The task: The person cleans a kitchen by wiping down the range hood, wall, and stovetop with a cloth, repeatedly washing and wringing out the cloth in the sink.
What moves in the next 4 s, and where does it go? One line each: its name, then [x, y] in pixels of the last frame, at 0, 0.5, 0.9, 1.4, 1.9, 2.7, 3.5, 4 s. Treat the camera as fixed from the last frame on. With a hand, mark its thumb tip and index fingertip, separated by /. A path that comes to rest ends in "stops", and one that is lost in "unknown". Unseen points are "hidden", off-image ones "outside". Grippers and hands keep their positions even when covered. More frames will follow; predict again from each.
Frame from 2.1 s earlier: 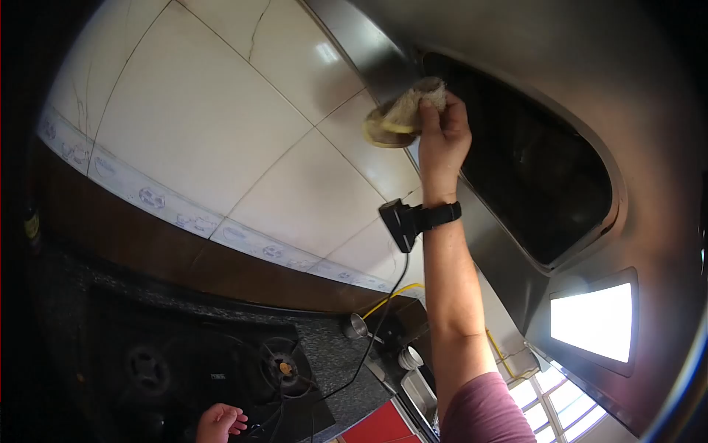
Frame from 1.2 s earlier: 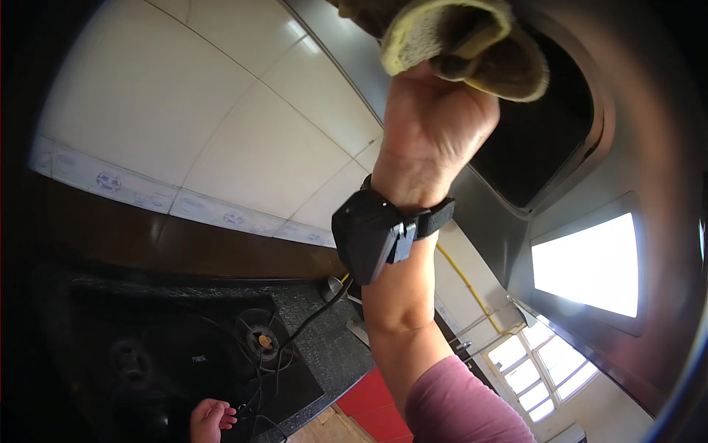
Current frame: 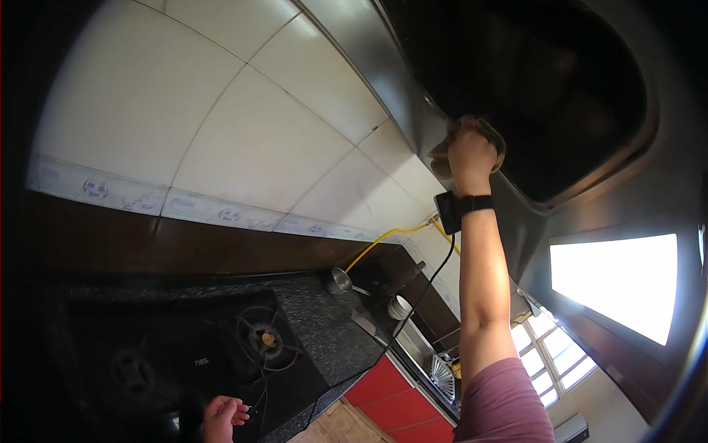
beige cloth with yellow trim: [465, 144] [430, 110] [443, 116] [434, 100] [435, 110] [437, 113] [414, 105] [420, 105]
left hand: [232, 402]/[241, 405] [235, 398]/[244, 401] [227, 393]/[235, 395] [236, 391]/[245, 392] [217, 397]/[227, 398] [212, 396]/[221, 397] [223, 383]/[232, 385] [241, 389]/[249, 391]
right hand: [461, 129]/[462, 122] [418, 110]/[415, 100] [430, 114]/[431, 100] [417, 101]/[419, 94] [429, 105]/[433, 97] [441, 124]/[438, 112] [425, 86]/[434, 78] [430, 83]/[432, 78]

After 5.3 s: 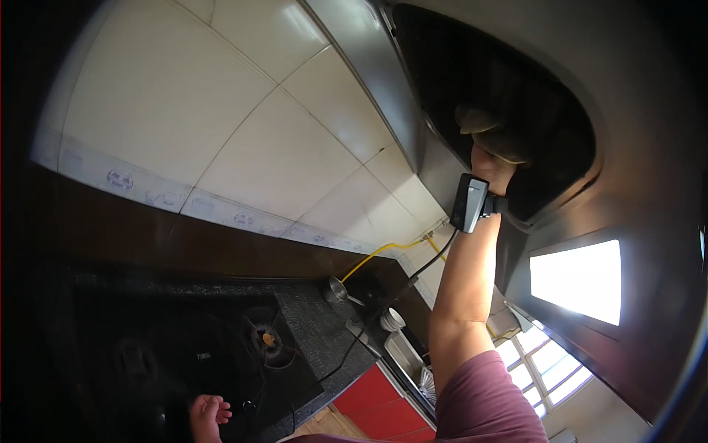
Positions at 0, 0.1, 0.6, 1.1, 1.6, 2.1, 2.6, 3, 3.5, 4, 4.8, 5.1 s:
beige cloth with yellow trim: [492, 133] [489, 131] [485, 87] [387, 233] [420, 395] [441, 395] [435, 367] [425, 359] [406, 369] stops
left hand: [214, 402]/[222, 402] [209, 406]/[218, 406] [206, 423]/[214, 425] [243, 434]/[250, 434] [408, 405]/[401, 396] [440, 376]/[440, 379] [438, 348]/[437, 352] [427, 352]/[423, 351] [389, 347]/[382, 348] [365, 392]/[355, 397] [285, 402]/[279, 408] [278, 405]/[276, 411]
right hand: [511, 127]/[506, 114] [505, 126]/[498, 114] [491, 70]/[480, 64] [361, 224]/[382, 197] [437, 382]/[423, 371] [454, 395]/[446, 387] [444, 378]/[437, 376] [432, 363]/[431, 360] [415, 370]/[411, 369] [409, 370]/[403, 371] [415, 363]/[412, 366] [413, 361]/[410, 364]

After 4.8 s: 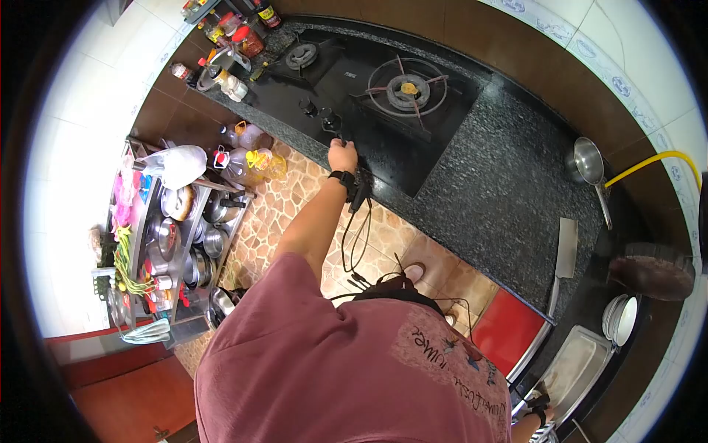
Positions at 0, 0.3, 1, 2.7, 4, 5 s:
beige cloth with yellow trim: [541, 393] [543, 389] [543, 393] [553, 387] [558, 374] [551, 396]
left hand: [351, 139]/[343, 141] [335, 126]/[334, 134] [317, 122]/[316, 121] [279, 207]/[290, 217] [571, 370]/[571, 359] [564, 404]/[558, 401]
right hand: [554, 401]/[547, 399] [557, 397]/[551, 394] [555, 402]/[550, 397] [556, 389]/[559, 392] [536, 375]/[534, 374] [548, 392]/[552, 384]

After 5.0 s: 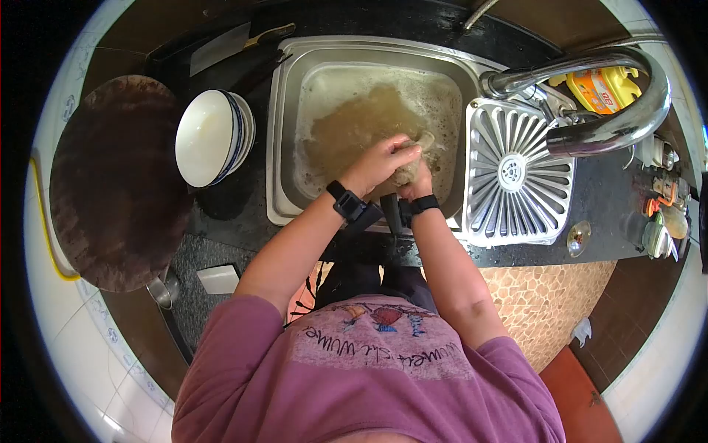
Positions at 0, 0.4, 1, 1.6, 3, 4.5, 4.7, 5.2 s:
beige cloth with yellow trim: [412, 158] [374, 158] [384, 163] [410, 164] [407, 166] [379, 155] [378, 158] [380, 151]
left hand: [414, 146]/[415, 146] [336, 141]/[319, 135] [374, 151]/[366, 148] [419, 155]/[418, 154] [406, 167]/[405, 155] [380, 171]/[372, 174] [375, 172]/[368, 167] [372, 168]/[367, 150]
right hand: [413, 144]/[398, 139] [417, 151]/[414, 157] [407, 149]/[399, 149] [425, 146]/[408, 147] [416, 145]/[405, 148] [385, 128]/[383, 125] [383, 133]/[382, 128] [374, 133]/[384, 129]

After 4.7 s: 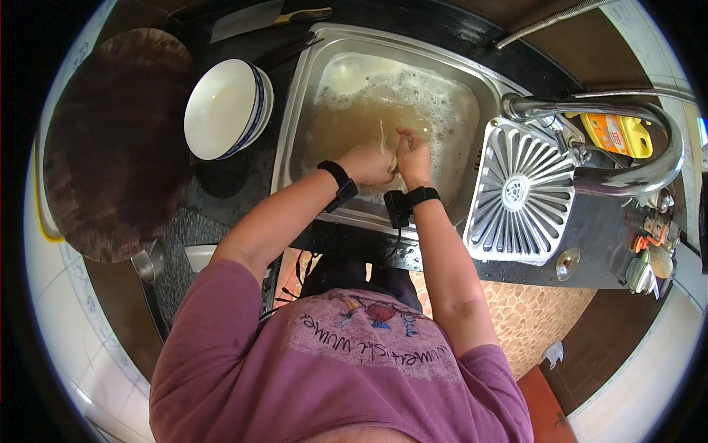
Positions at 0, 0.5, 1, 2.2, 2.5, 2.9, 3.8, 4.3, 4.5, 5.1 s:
beige cloth with yellow trim: [393, 158] [397, 152] [363, 250] outside outside outside outside outside outside outside
left hand: [388, 172]/[381, 166] [386, 167]/[383, 149] [326, 251]/[336, 237] outside outside/[281, 442] outside outside outside outside outside
right hand: [402, 135]/[400, 130] [397, 133]/[404, 131] [398, 255]/[387, 211] outside outside outside outside outside outside outside

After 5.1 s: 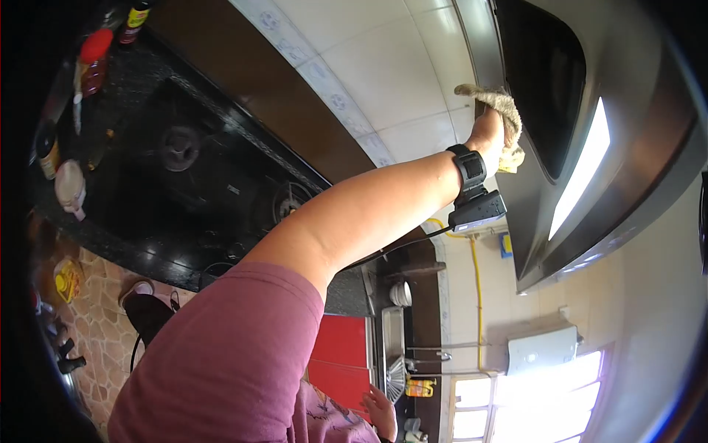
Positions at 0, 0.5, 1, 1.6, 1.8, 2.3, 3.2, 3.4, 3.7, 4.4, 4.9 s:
beige cloth with yellow trim: [503, 122] [529, 121] [548, 129] [549, 115] [558, 92] [551, 123] [544, 110] [544, 123] [541, 146] [535, 162] [526, 147]
left hand: [500, 103]/[506, 127] [557, 143]/[544, 145] [561, 129]/[558, 139] [569, 95]/[582, 102] [561, 110]/[567, 93] [561, 124]/[564, 124] [572, 114]/[572, 117] [565, 129]/[565, 123] [557, 144]/[557, 140] [538, 160]/[542, 155] [540, 158]/[542, 152]
right hand: [366, 402]/[371, 390] [351, 395]/[356, 385] [348, 389]/[353, 380] [347, 390]/[353, 380] [346, 389]/[352, 380] [347, 387]/[353, 376] [472, 219]/[482, 206] [500, 191]/[498, 181] [492, 217]/[494, 209] [490, 249]/[497, 236] [466, 278]/[472, 265]

